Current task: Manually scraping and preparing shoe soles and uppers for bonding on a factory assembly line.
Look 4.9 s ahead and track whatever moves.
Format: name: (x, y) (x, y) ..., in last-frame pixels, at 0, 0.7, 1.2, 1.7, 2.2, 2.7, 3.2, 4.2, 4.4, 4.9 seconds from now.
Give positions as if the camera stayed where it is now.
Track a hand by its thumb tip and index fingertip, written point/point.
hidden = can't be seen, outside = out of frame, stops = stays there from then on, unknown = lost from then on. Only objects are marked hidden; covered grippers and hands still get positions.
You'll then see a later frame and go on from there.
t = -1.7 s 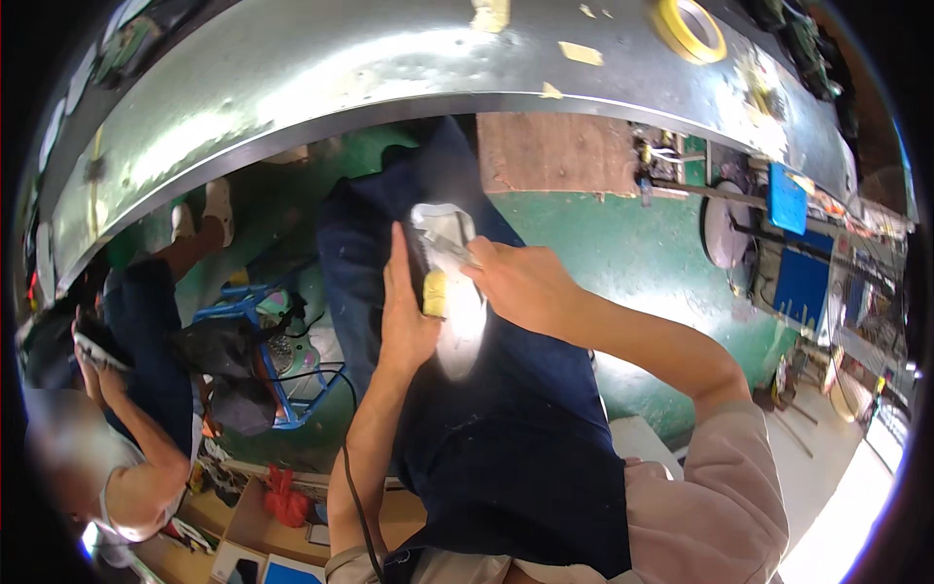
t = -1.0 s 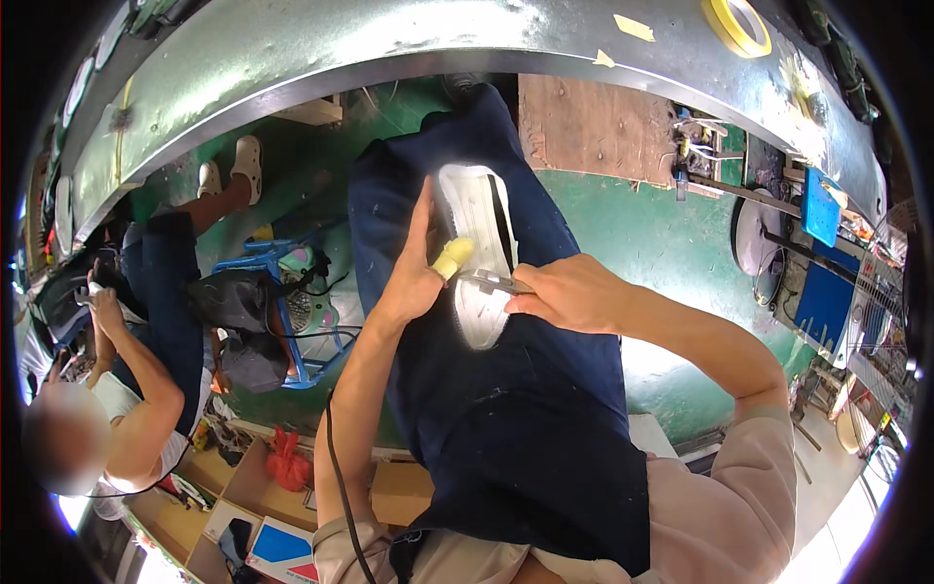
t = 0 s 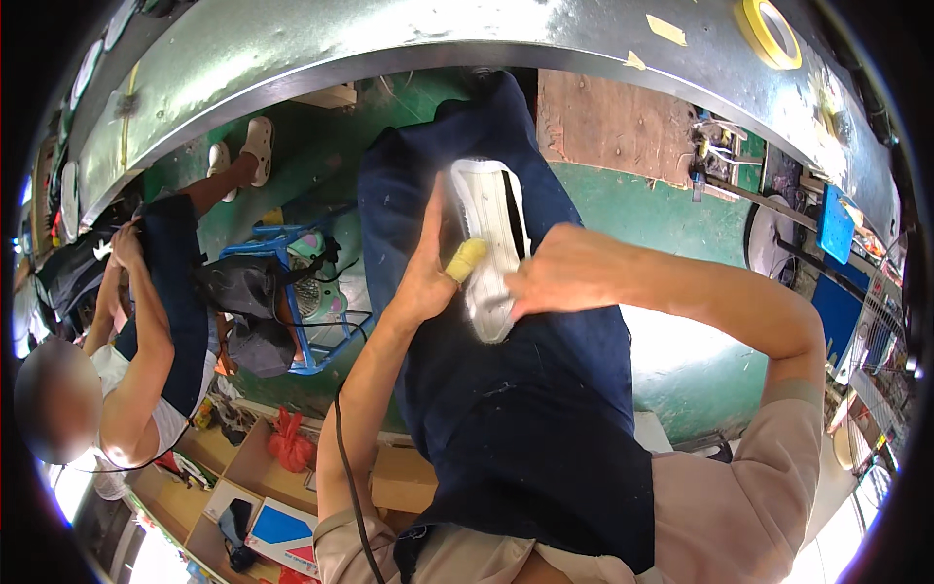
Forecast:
metal lasting pliers: (496, 293) (502, 295) (508, 273) (502, 276) (525, 292) (495, 273) (498, 231) (542, 268) (508, 251) (504, 246)
black shoe on green last with white insole: (487, 245) (491, 244) (490, 244) (485, 242) (497, 243) (492, 238) (487, 224) (490, 227) (501, 229) (501, 234)
left hand: (482, 250)/(440, 177) (481, 243)/(445, 168) (476, 243)/(442, 166) (475, 249)/(440, 173) (485, 296)/(476, 258) (481, 301)/(459, 258) (485, 278)/(468, 244) (439, 211)/(459, 186) (456, 226)/(464, 192) (467, 241)/(459, 195)
right hand: (518, 310)/(541, 278) (529, 308)/(554, 301) (536, 296)/(554, 285) (523, 294)/(545, 262) (538, 317)/(570, 305) (522, 291)/(535, 280) (515, 256)/(537, 244) (552, 290)/(547, 279) (520, 279)/(542, 273) (549, 270)/(548, 251)

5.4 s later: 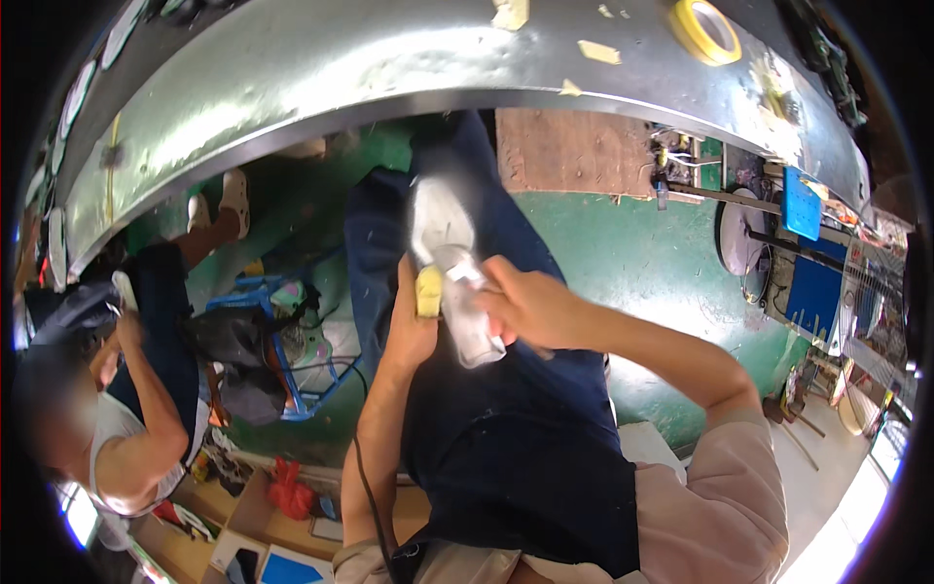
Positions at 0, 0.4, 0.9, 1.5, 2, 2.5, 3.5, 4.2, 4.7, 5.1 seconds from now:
metal lasting pliers: (473, 276) (497, 335) (459, 290) (459, 280) (498, 212) (646, 55) (624, 20) stops
black shoe on green last with white insole: (452, 270) (468, 266) (464, 262) (460, 273) (463, 266) (464, 295) (437, 205) outside stops
left hand: (433, 281)/(420, 245) (449, 289)/(419, 246) (468, 307)/(406, 247) (419, 247)/(427, 227) (439, 252)/(427, 231) (397, 280)/(460, 267) (386, 280)/(379, 224) (382, 268)/(377, 240) (365, 255)/(376, 237) (386, 251)/(403, 232)
right hand: (479, 298)/(500, 303) (508, 342)/(527, 360) (480, 303)/(494, 292) (471, 292)/(481, 293) (504, 240)/(510, 241) (648, 89)/(651, 68) (450, 316)/(458, 191) outside outside outside

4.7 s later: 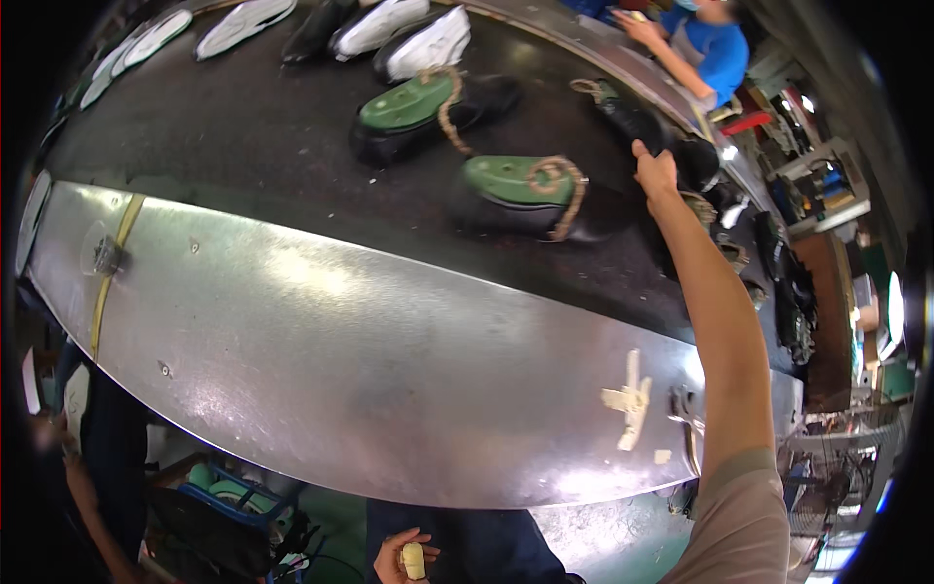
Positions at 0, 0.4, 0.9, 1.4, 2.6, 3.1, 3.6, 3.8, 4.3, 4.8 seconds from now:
metal lasting pliers: (686, 420) (686, 420) (686, 420) (686, 420) (525, 569) (526, 582) (555, 566) (537, 547) outside outside
black shoe on green last with white insole: (630, 120) (644, 469) outside (485, 581) outside outside outside outside outside outside
left hand: (423, 558)/(413, 525) (423, 541)/(438, 525) (441, 564)/(447, 545) (437, 553)/(453, 535) (490, 568)/(488, 547) (464, 535)/(487, 514) (494, 574)/(504, 538) (487, 554)/(495, 522) (462, 565)/(466, 532) (480, 568)/(477, 539)
right hand: (633, 137)/(656, 154) (763, 379)/(728, 365) outside outside outside/(536, 576) outside outside/(548, 577) (531, 569)/(539, 560) outside outside

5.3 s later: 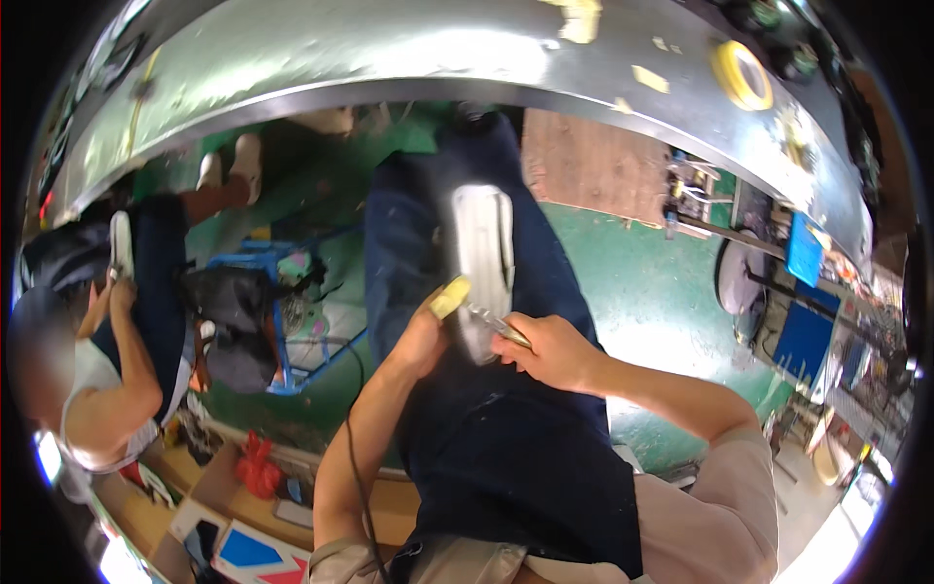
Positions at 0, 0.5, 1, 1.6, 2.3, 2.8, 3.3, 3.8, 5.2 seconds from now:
metal lasting pliers: (493, 321) (529, 347) (489, 281) (487, 219) (465, 208) (533, 187) (538, 230) (529, 298) (503, 308)
black shoe on green last with white insole: (480, 267) (490, 273) (487, 259) (481, 264) (475, 268) (471, 318) (427, 283) (492, 273) (479, 268)
left hand: (455, 282)/(477, 279) (467, 300)/(452, 265) (486, 319)/(437, 258) (447, 254)/(441, 201) (472, 270)/(435, 196) (472, 352)/(480, 274) (336, 269)/(349, 244) (444, 249)/(469, 236) (461, 268)/(435, 228)
right hand: (500, 331)/(516, 327) (546, 371)/(561, 361) (510, 306)/(529, 290) (499, 246)/(518, 237) (478, 235)/(500, 222) (526, 217)/(537, 223) (527, 254)/(524, 246) (532, 317)/(530, 316) (521, 334)/(529, 318)

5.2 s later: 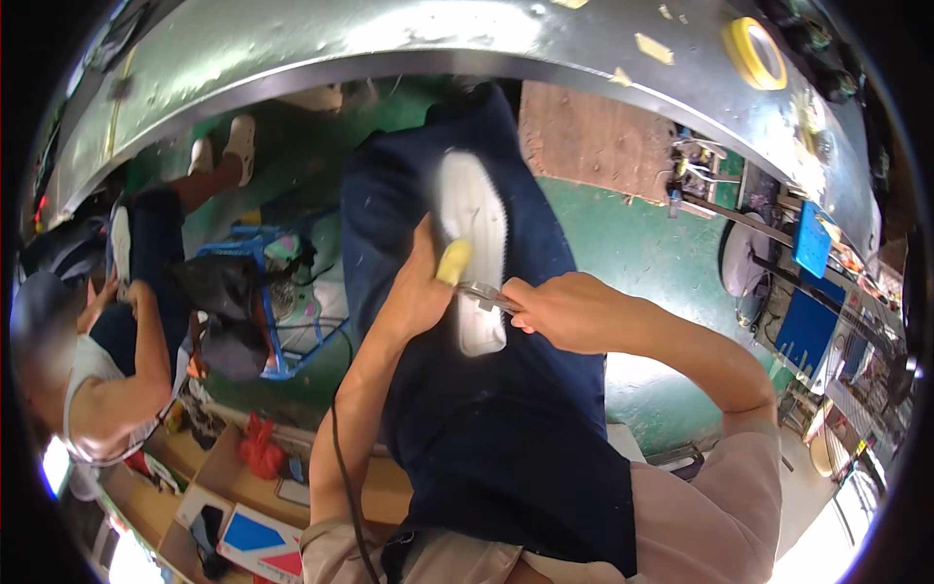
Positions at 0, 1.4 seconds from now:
metal lasting pliers: (490, 296) (491, 248)
left hand: (452, 251)/(426, 210) (436, 222)/(449, 197)
right hand: (512, 321)/(522, 304) (498, 251)/(494, 271)

